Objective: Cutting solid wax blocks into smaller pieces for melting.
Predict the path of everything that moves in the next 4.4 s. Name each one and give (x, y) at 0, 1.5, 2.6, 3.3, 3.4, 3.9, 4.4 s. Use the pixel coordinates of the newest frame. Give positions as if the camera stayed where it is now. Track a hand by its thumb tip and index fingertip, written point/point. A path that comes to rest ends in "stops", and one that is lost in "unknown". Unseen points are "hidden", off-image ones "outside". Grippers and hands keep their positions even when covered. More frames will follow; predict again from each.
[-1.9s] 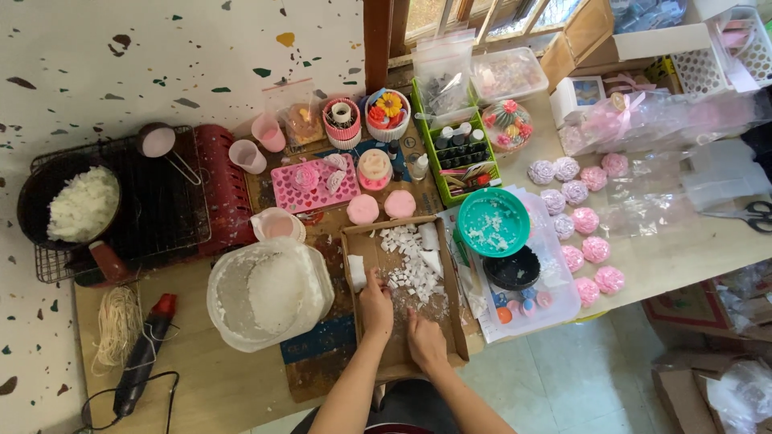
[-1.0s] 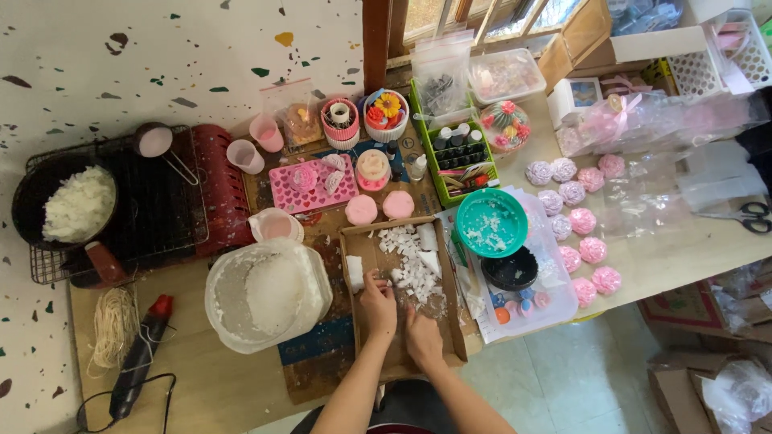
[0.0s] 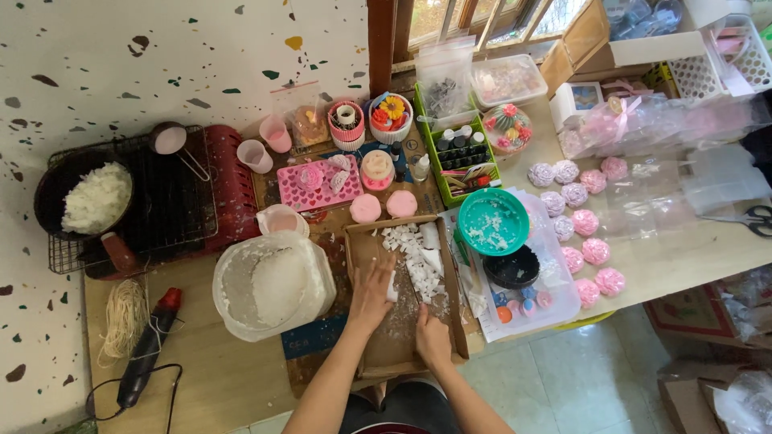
left hand: (394, 306)/(389, 254) (389, 279)/(361, 266) (387, 290)/(381, 252) (372, 282)/(368, 250) (371, 283)/(369, 250) (370, 287)/(372, 253) (370, 294)/(374, 256)
right hand: (423, 306)/(421, 325) (416, 309)/(414, 329) (420, 302)/(418, 324) (419, 306)/(438, 323) (418, 305)/(435, 322) (400, 297)/(405, 294) (417, 299)/(424, 305)

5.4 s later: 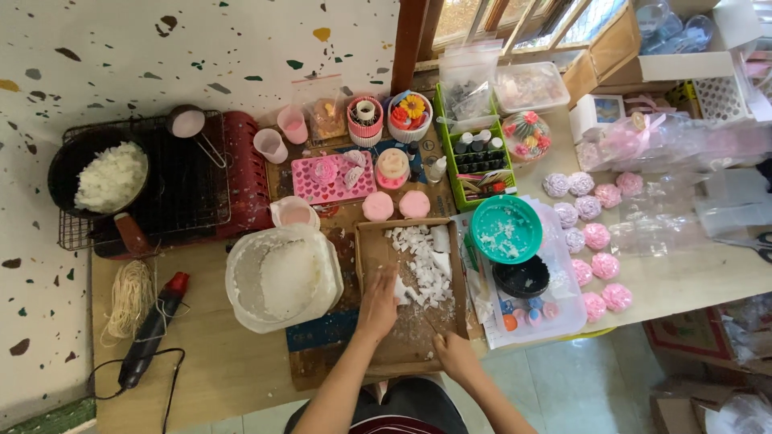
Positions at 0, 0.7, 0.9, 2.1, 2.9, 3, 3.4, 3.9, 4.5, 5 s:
small kitchen knife: (428, 323) (422, 311) (417, 307) (410, 297) stops
right hand: (436, 336)/(445, 347) (426, 319)/(429, 334) (422, 316)/(424, 334) (414, 301)/(413, 322) (419, 307)/(419, 326) (419, 305)/(419, 325) stops

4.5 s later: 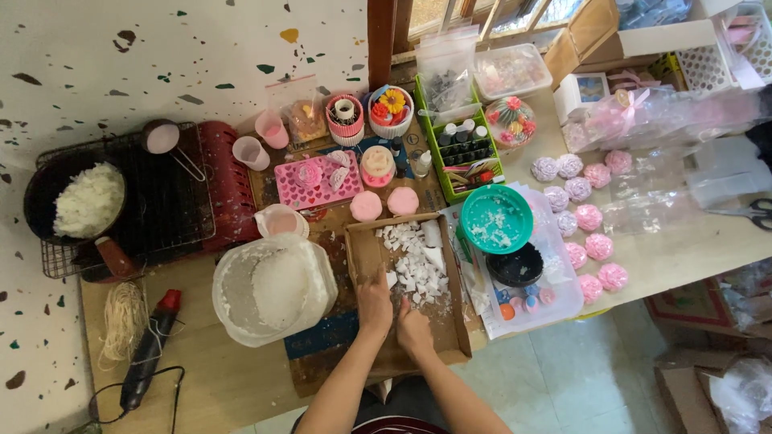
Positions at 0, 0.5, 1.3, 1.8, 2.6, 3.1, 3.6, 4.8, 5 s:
small kitchen knife: (402, 295) (406, 298) (406, 294) (405, 294) (401, 298) (400, 294) (400, 293) (440, 298) (440, 297)
white wax block: (390, 278) (390, 284) (388, 282) (388, 277) (383, 279) (388, 277) hidden (370, 299) (370, 299)
left hand: (383, 291)/(380, 264) (372, 291)/(385, 260) (380, 287)/(378, 263) (382, 287)/(377, 262) (374, 279)/(372, 251) (387, 265)/(367, 247) (390, 264)/(374, 255) (414, 302)/(420, 280) (413, 305)/(421, 285)
right hand: (405, 298)/(406, 319) (408, 304)/(409, 325) (410, 298)/(411, 316) (408, 299)/(410, 322) (405, 303)/(408, 324) (404, 299)/(408, 322) (401, 297)/(402, 322) (446, 314)/(440, 338) (448, 314)/(441, 336)

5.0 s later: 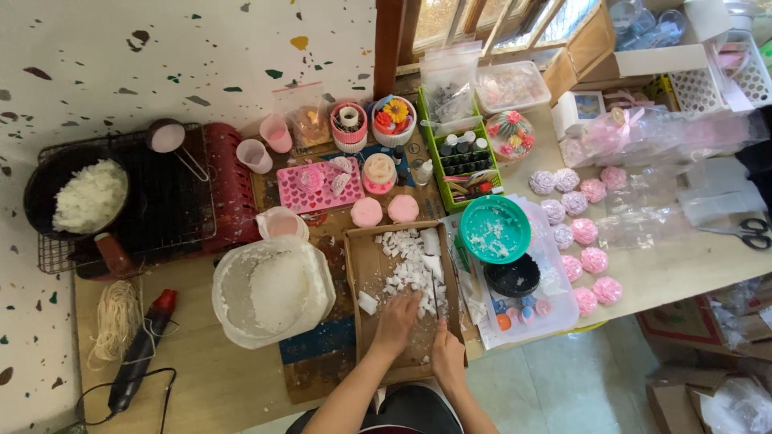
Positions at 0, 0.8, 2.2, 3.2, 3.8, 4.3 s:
small kitchen knife: (435, 303) (395, 299) (416, 305) (403, 304) stops
white wax block: (367, 303) hidden (376, 299) (385, 291) stops
left hand: (409, 309)/(418, 290) (369, 281)/(368, 254) (371, 306)/(376, 277) (380, 294)/(366, 277) stops
right hand: (443, 319)/(436, 342) (397, 302)/(400, 319) (418, 312)/(415, 327) (407, 310)/(408, 328) stops

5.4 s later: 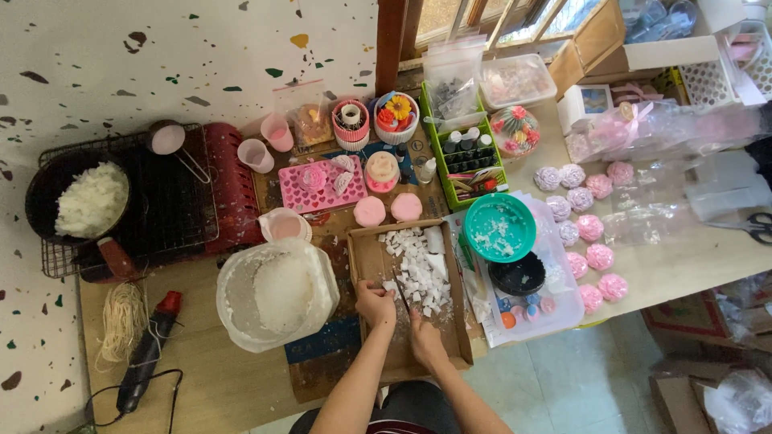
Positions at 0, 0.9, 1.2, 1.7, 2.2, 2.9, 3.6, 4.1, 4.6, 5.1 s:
small kitchen knife: (405, 300) (406, 307) (406, 306) (404, 301) (414, 306) (405, 301) (402, 303) (403, 304) (415, 300) (420, 306)
left hand: (392, 290)/(373, 283) (388, 292)/(372, 282) (386, 291)/(373, 280) (390, 289)/(375, 279) (381, 284)/(369, 265) (386, 286)/(374, 267) (389, 288)/(378, 271) (388, 292)/(377, 277) (395, 288)/(382, 274) (384, 289)/(376, 261)

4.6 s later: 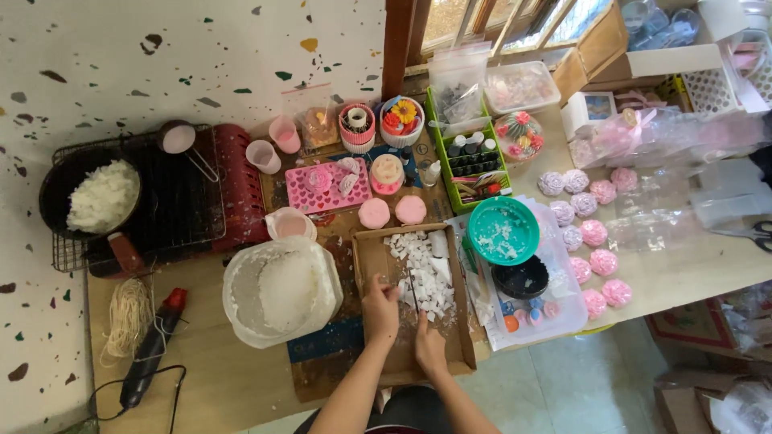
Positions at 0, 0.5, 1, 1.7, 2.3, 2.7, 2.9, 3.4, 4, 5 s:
small kitchen knife: (416, 303) (421, 308) (412, 307) (411, 310) (405, 310) (408, 309) (404, 312) (409, 317) (403, 300) (413, 309)
left hand: (396, 289)/(383, 276) (385, 290)/(377, 262) (384, 298)/(389, 277) (387, 302)/(384, 284) (388, 294)/(379, 279) (386, 298)/(371, 287) (386, 296)/(371, 287) (385, 295)/(371, 285) (386, 292)/(371, 285) (389, 295)/(380, 278)
right hand: (423, 311)/(422, 338) (425, 315)/(426, 340) (417, 313)/(417, 331) (415, 315)/(414, 331) (410, 314)/(415, 336) (410, 313)/(413, 338) (409, 319)/(412, 342) (413, 330)/(422, 335) (413, 306)/(428, 315) (419, 313)/(425, 342)

